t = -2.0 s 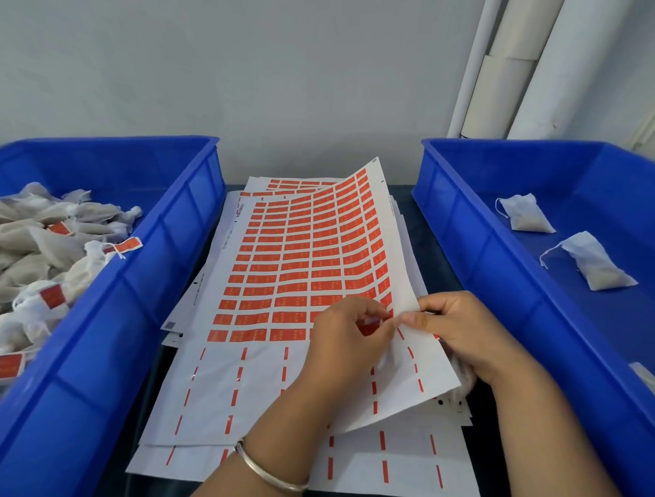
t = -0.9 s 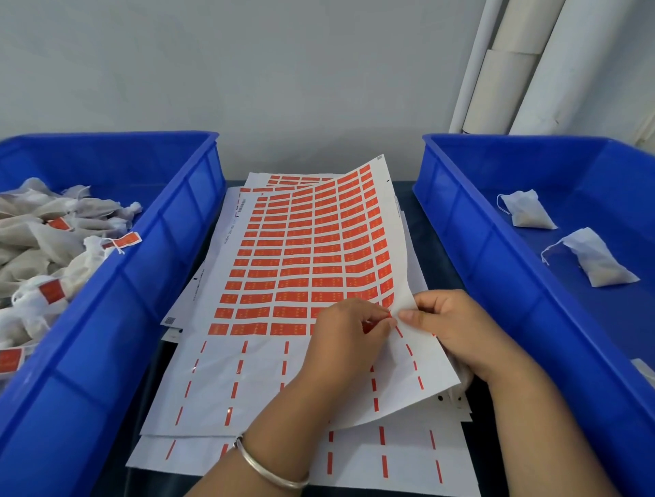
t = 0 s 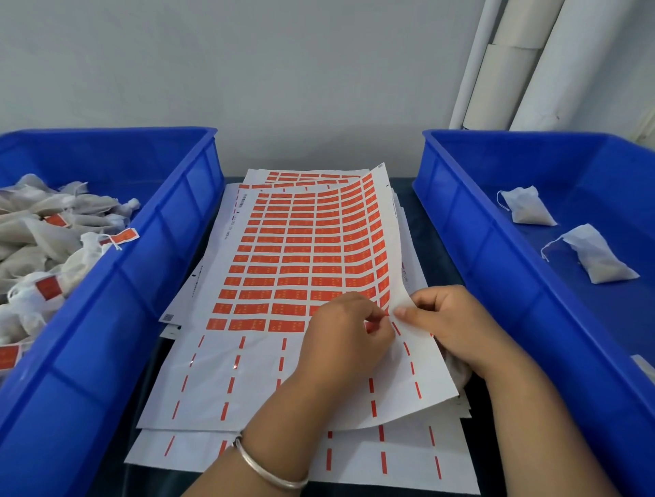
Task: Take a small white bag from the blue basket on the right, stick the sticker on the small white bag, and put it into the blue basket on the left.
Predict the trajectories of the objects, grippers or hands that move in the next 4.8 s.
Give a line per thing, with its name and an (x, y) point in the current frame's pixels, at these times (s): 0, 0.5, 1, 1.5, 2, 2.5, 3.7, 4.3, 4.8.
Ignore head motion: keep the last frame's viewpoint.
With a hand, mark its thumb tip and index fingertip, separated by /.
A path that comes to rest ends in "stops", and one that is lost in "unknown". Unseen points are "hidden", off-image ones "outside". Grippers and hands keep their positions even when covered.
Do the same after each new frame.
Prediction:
small white drawstring bag: (460, 372) (454, 374) (461, 351) (411, 332) (375, 322) (378, 331) (374, 341) (375, 346) (367, 342)
red and white sticker: (376, 318) (374, 317) (351, 309) (352, 293) (361, 270) (372, 272) (376, 276) (379, 282) (359, 276)
left hand: (393, 310)/(389, 304) (388, 309)/(380, 319) (332, 284)/(339, 291) (333, 281)/(342, 285) (341, 263)/(355, 262) (353, 268)/(371, 269) (361, 265)/(383, 271) (372, 277)/(384, 280) (349, 265)/(356, 266)
right hand: (391, 305)/(390, 314) (385, 308)/(385, 318) (436, 279)/(424, 287) (414, 258)/(386, 246) (366, 249)/(367, 216) (372, 254)/(369, 236) (373, 251)/(372, 237) (389, 240)/(380, 226) (354, 270)/(364, 243)

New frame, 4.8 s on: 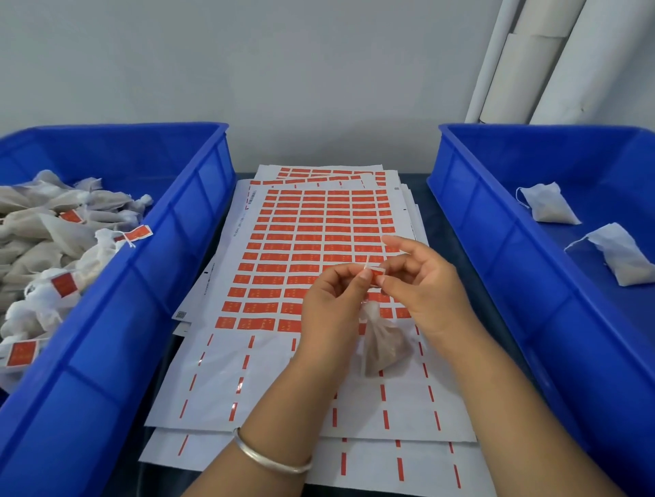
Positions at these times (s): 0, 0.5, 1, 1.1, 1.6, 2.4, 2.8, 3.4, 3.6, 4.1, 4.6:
small white drawstring bag: (383, 343) (348, 295) (93, 192) (70, 183) hidden hidden hidden hidden hidden hidden hidden
small white drawstring bag: (624, 256) hidden hidden hidden hidden (649, 257) (613, 246) (501, 123) (381, 207) (329, 279) (331, 292)
red and white sticker: (375, 276) (350, 249) (67, 78) (54, 97) hidden hidden hidden hidden hidden hidden hidden
left hand: (365, 264)/(372, 265) (336, 235)/(340, 241) (35, 66)/(35, 62) (23, 88)/(27, 88) (166, 147)/(158, 140) (409, 324)/(393, 284) (407, 321)/(391, 284) (382, 292)/(363, 270) (332, 223)/(319, 208) (322, 260)/(323, 249) (326, 264)/(331, 256)
right hand: (369, 269)/(380, 242) (407, 248)/(386, 237) (390, 262)/(372, 262) (388, 264)/(372, 266) (338, 304)/(336, 297) outside/(648, 258) (613, 261)/(605, 258) (511, 131)/(488, 98) (388, 205)/(373, 176) (333, 277)/(318, 256) (326, 260)/(321, 254)

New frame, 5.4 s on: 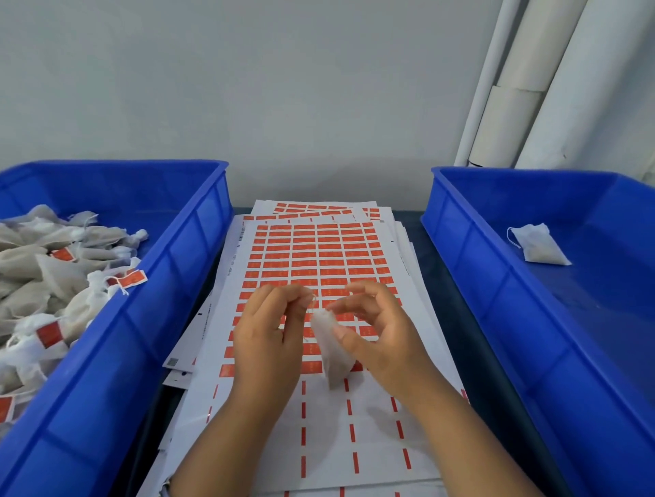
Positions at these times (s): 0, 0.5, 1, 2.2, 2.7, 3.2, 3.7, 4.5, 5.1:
small white drawstring bag: (334, 348) (342, 357) (338, 347) (366, 323) (351, 336) (348, 337) (355, 332) (351, 347) (354, 339)
left hand: (305, 297)/(310, 289) (304, 300)/(307, 290) (264, 283)/(265, 280) (351, 340)/(354, 339) (332, 313)/(341, 317) (331, 327)/(341, 327) (308, 305)/(313, 310) (337, 311)/(335, 314) (346, 317)/(347, 311)
right hand: (326, 319)/(334, 293) (318, 328)/(327, 331) (328, 343)/(323, 341) (343, 326)/(341, 329) (328, 340)/(338, 330) (331, 326)/(327, 311) (336, 311)/(341, 309) (340, 319)/(325, 305) (342, 313)/(334, 306)

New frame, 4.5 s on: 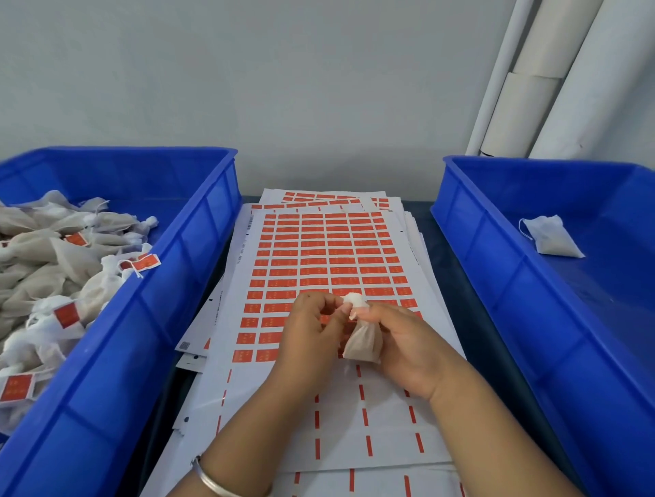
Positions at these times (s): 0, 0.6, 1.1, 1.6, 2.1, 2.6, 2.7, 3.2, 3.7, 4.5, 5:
small white drawstring bag: (362, 333) (365, 326) (368, 328) (364, 343) (379, 358) (501, 408) (494, 402) (506, 410) (491, 419) (467, 412) (467, 411)
white sheet of red stickers: (326, 323) (326, 323) (326, 323) (326, 323) (326, 323) (326, 323) (326, 323) (339, 327) (337, 324) (343, 317) (343, 317)
left hand: (348, 299)/(346, 301) (356, 304)/(358, 299) (354, 296)/(354, 289) (307, 281)/(305, 275) (350, 296)/(353, 290) (402, 357)/(375, 308) (402, 358)/(376, 307) (417, 371)/(387, 321) (423, 375)/(397, 321) (395, 342)/(392, 332) (398, 343)/(395, 350)
right hand: (352, 305)/(336, 291) (353, 300)/(345, 293) (352, 298)/(350, 291) (341, 325)/(338, 300) (380, 313)/(366, 309) (438, 329)/(442, 339) (436, 326)/(445, 334) (429, 340)/(429, 336) (421, 352)/(404, 334) (410, 338)/(403, 319) (411, 337)/(404, 317)

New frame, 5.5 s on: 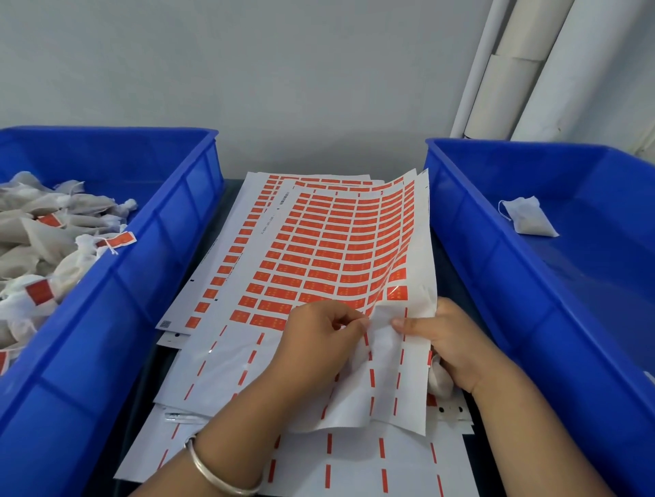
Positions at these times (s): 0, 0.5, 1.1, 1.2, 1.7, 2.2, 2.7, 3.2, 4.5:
left hand: (366, 313)/(370, 323) (368, 313)/(368, 310) (366, 317)/(363, 309) (363, 316)/(363, 311) (371, 322)/(368, 310) (366, 318)/(368, 312) (356, 303)/(357, 305) (361, 318)/(363, 324) (355, 311)/(357, 313)

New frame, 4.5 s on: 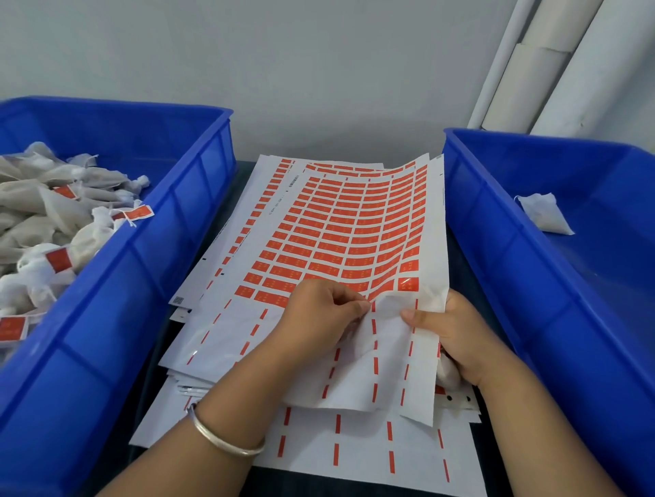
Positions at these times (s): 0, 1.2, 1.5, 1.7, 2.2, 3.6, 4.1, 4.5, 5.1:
small white drawstring bag: (447, 371) (388, 315) (366, 343) (366, 339) (367, 335) (371, 338) (368, 341) (362, 334) (364, 347)
red and white sticker: (360, 307) (369, 276) (391, 315) (384, 302) (382, 298) (382, 271) (387, 277) (376, 274) (378, 283)
left hand: (367, 297)/(369, 299) (361, 250)/(369, 261) (383, 289)/(395, 298) (376, 282)/(388, 290) (373, 277)/(386, 280) (367, 269)/(393, 281) (374, 275)/(390, 283) (352, 265)/(381, 272) (374, 276)/(382, 299)
right hand: (396, 301)/(394, 283) (402, 210)/(362, 227) (384, 238)/(350, 267) (436, 221)/(388, 251) (400, 253)/(383, 249) (396, 248)/(390, 241) (395, 251)/(390, 243) (390, 254)/(384, 246) (387, 258)/(377, 252)

